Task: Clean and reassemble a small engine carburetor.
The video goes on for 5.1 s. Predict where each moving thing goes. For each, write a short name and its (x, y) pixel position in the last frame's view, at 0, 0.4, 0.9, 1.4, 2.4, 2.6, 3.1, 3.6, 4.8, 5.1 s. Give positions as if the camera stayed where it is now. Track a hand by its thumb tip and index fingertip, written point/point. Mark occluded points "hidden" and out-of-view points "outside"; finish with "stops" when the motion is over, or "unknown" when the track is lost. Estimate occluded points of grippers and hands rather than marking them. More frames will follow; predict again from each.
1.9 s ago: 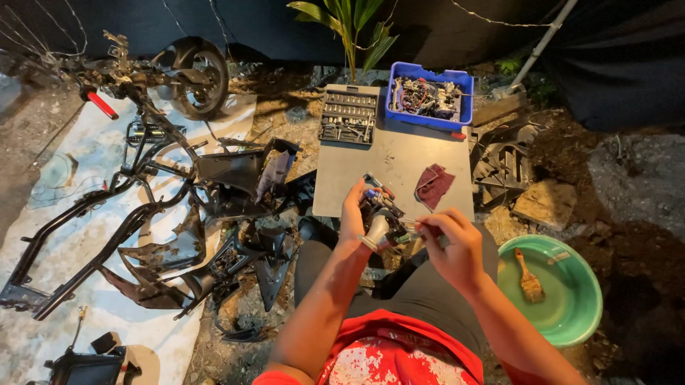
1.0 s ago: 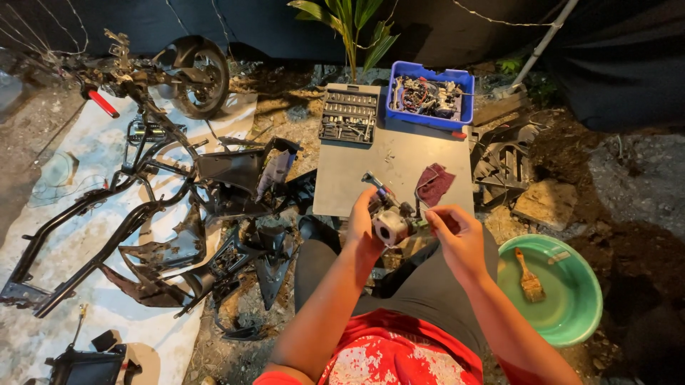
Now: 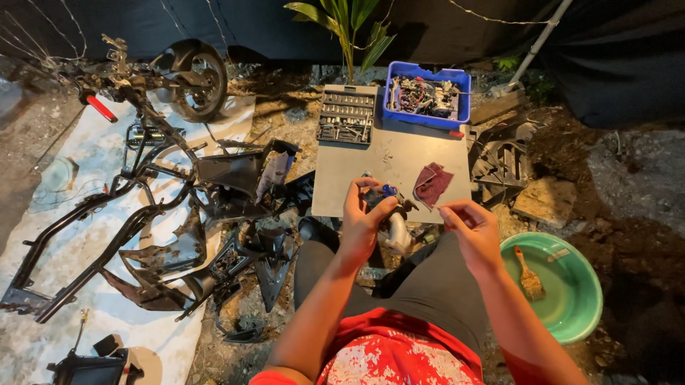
metal carburetor with blue cap: (390, 214) (381, 218) (374, 217) (373, 214) (377, 204) (379, 202) (394, 199) (396, 199) stops
small metal screw: (438, 209) (414, 229) (401, 226) (403, 222) (418, 215) (418, 213) (426, 205) (440, 204) hidden hidden
left hand: (391, 200)/(377, 184) (371, 195)/(378, 185) (359, 192)/(375, 182) (358, 190)/(372, 183) (361, 184)/(381, 184) (362, 185)/(385, 188) (373, 193)/(375, 169) (404, 210)/(375, 169) (427, 234)/(387, 176) (421, 231)/(382, 176)
right hand: (444, 212)/(441, 211) (424, 233)/(424, 229) (406, 232)/(410, 225) (412, 232)/(414, 222) (425, 218)/(426, 216) (427, 218)/(428, 216) (430, 208)/(434, 206) (448, 208)/(451, 205) (471, 205)/(474, 200) (483, 195)/(478, 189)

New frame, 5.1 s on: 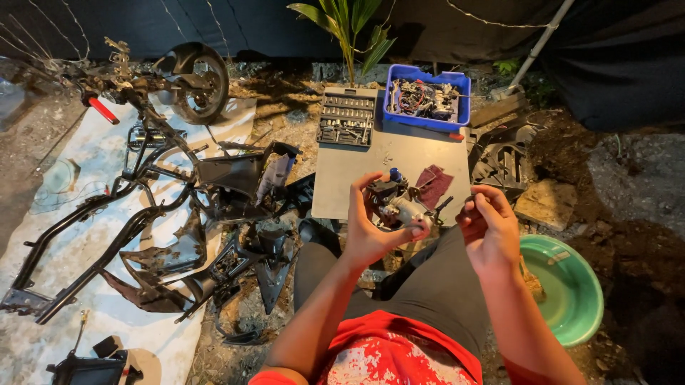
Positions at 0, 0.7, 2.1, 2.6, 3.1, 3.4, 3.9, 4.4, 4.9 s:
metal carburetor with blue cap: (399, 202) (408, 192) (399, 195) (402, 201) (396, 202) (397, 206) (398, 200) (398, 199) (363, 195)
left hand: (421, 231)/(382, 176) (421, 218)/(406, 166) (411, 217)/(383, 161) (415, 231)/(392, 173) (418, 224)/(385, 179) (425, 232)/(395, 190) (426, 230)/(392, 179) (419, 232)/(389, 176) (373, 211)/(344, 175)
right hand: (483, 196)/(478, 189) (430, 186)/(414, 186) (432, 198)/(419, 202) (436, 213)/(426, 208) (440, 208)/(424, 201) (424, 212)/(415, 210) (426, 214)/(419, 214) (424, 213)/(418, 216) (410, 206)/(394, 214)

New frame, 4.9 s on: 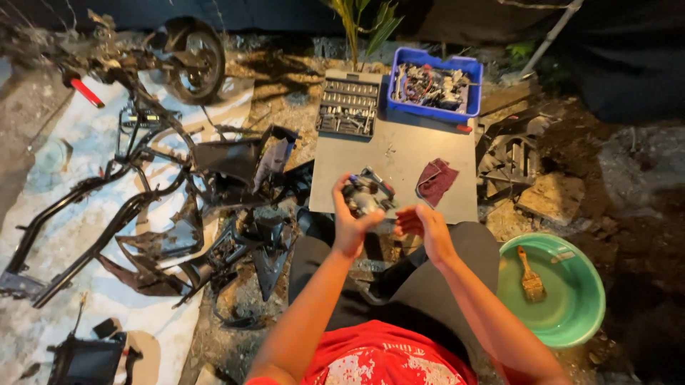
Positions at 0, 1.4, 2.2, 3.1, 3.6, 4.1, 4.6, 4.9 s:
metal carburetor with blue cap: (369, 196) (347, 188) (351, 192) (377, 215) (369, 217) (386, 219) (404, 224) (414, 226)
left hand: (380, 214)/(349, 174) (340, 194)/(339, 175) (327, 190)/(349, 168) (366, 238)/(366, 183) (336, 215)/(353, 168) (356, 236)/(379, 181) (404, 249)/(399, 194) (400, 246)/(411, 193)
right hand: (419, 206)/(401, 214) (388, 163)/(388, 160) (395, 202)/(393, 201) (407, 229)/(404, 223) (405, 244)/(401, 237) (432, 209)/(426, 206) stops

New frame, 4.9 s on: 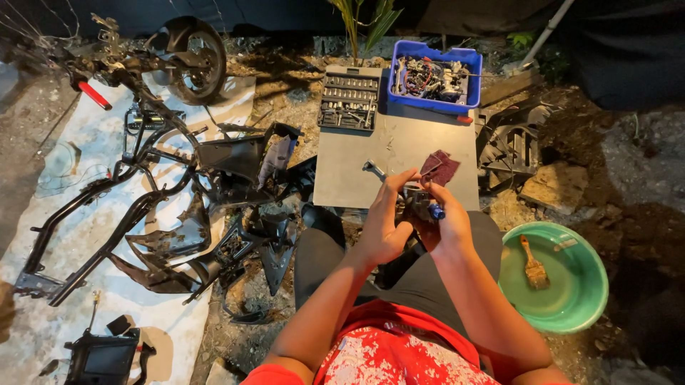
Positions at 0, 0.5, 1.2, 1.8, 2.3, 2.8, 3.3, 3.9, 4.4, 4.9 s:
metal carburetor with blue cap: (416, 204) (418, 207) (414, 213) (406, 211) (405, 210) (404, 210) (404, 208) (401, 205) stops
left hand: (402, 223)/(412, 169) (409, 220)/(421, 179) (415, 226)/(413, 188) (413, 220)/(405, 180) (411, 218)/(405, 179) (413, 218)/(405, 180) (412, 215)/(403, 178) (411, 215)/(401, 177) (407, 215)/(398, 177) (399, 211)/(390, 171)
right hand: (436, 184)/(423, 185) (431, 193)/(419, 193) (441, 189)/(430, 191) (433, 209)/(432, 200) (432, 214)/(423, 202) (427, 209)/(423, 202) (423, 210)/(423, 198) (424, 206)/(421, 196) (417, 205)/(419, 192) (414, 198)/(412, 186)

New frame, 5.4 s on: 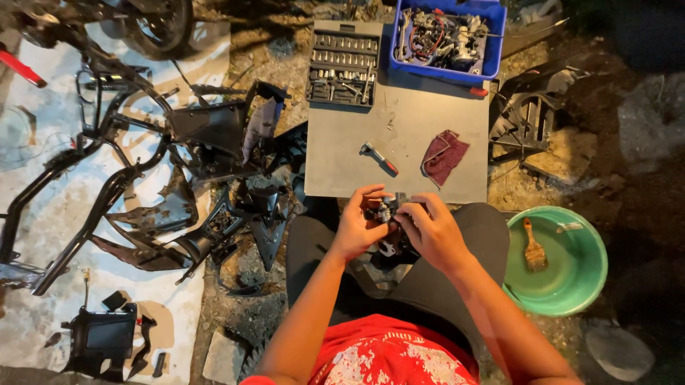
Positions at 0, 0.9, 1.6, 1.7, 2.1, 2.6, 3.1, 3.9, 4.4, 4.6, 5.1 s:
metal carburetor with blue cap: (387, 217) (343, 170) (348, 152) stops
ratchet wrench with red and black handle: (379, 159) (370, 156) (371, 148) (370, 148) (374, 130) (371, 126) (377, 122) (381, 125) (377, 122) (375, 102) (350, 67)
open socket set case: (344, 67) (344, 67) (344, 67) (344, 67) (344, 67) (344, 67) (344, 67) (335, 69) (335, 80) (337, 81) (335, 75)
left hand: (391, 227)/(383, 188) (345, 177)/(334, 158) (351, 162)/(341, 147) (350, 161)/(340, 145) (345, 156)/(339, 144) (343, 150)/(339, 143) (332, 106)/(330, 101) (336, 108)/(335, 104) (339, 118)/(339, 115) (338, 118)/(339, 111) (317, 66)/(310, 59)
right hand: (399, 218)/(404, 209) (377, 166)/(377, 156) (376, 160)/(376, 158) (377, 160)/(377, 158) (380, 140)/(382, 137) (376, 138)/(377, 136) (379, 138)/(382, 136) (383, 142)/(383, 139) (384, 138)/(382, 135) (377, 120)/(383, 115) (354, 83)/(359, 73)

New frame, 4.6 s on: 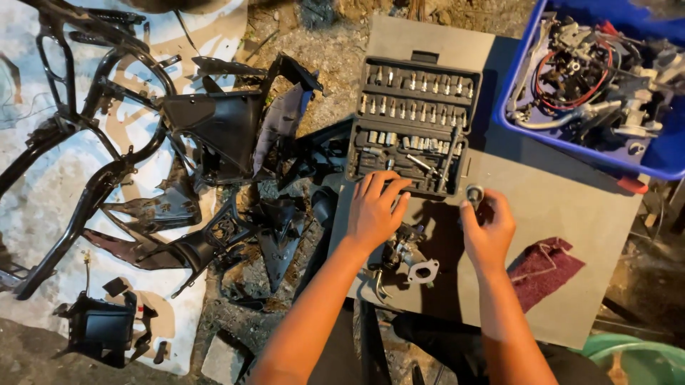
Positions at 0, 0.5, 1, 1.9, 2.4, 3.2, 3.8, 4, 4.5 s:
ratchet wrench with red and black handle: (477, 206) (451, 147) (458, 144) (460, 143) (465, 142) (446, 123) (467, 119) (463, 120) (460, 118)
left hand: (406, 196)/(408, 182) (383, 98)/(373, 84) (381, 81)/(374, 80) (378, 80)/(358, 66) (392, 100)/(390, 81) (376, 88)/(367, 63) stops
right hand: (466, 202)/(476, 193) (441, 137)/(455, 123) (446, 134)/(456, 128) (445, 130)/(449, 127) (456, 137)/(458, 119) (438, 123)/(447, 115) (444, 121)/(451, 103) stops

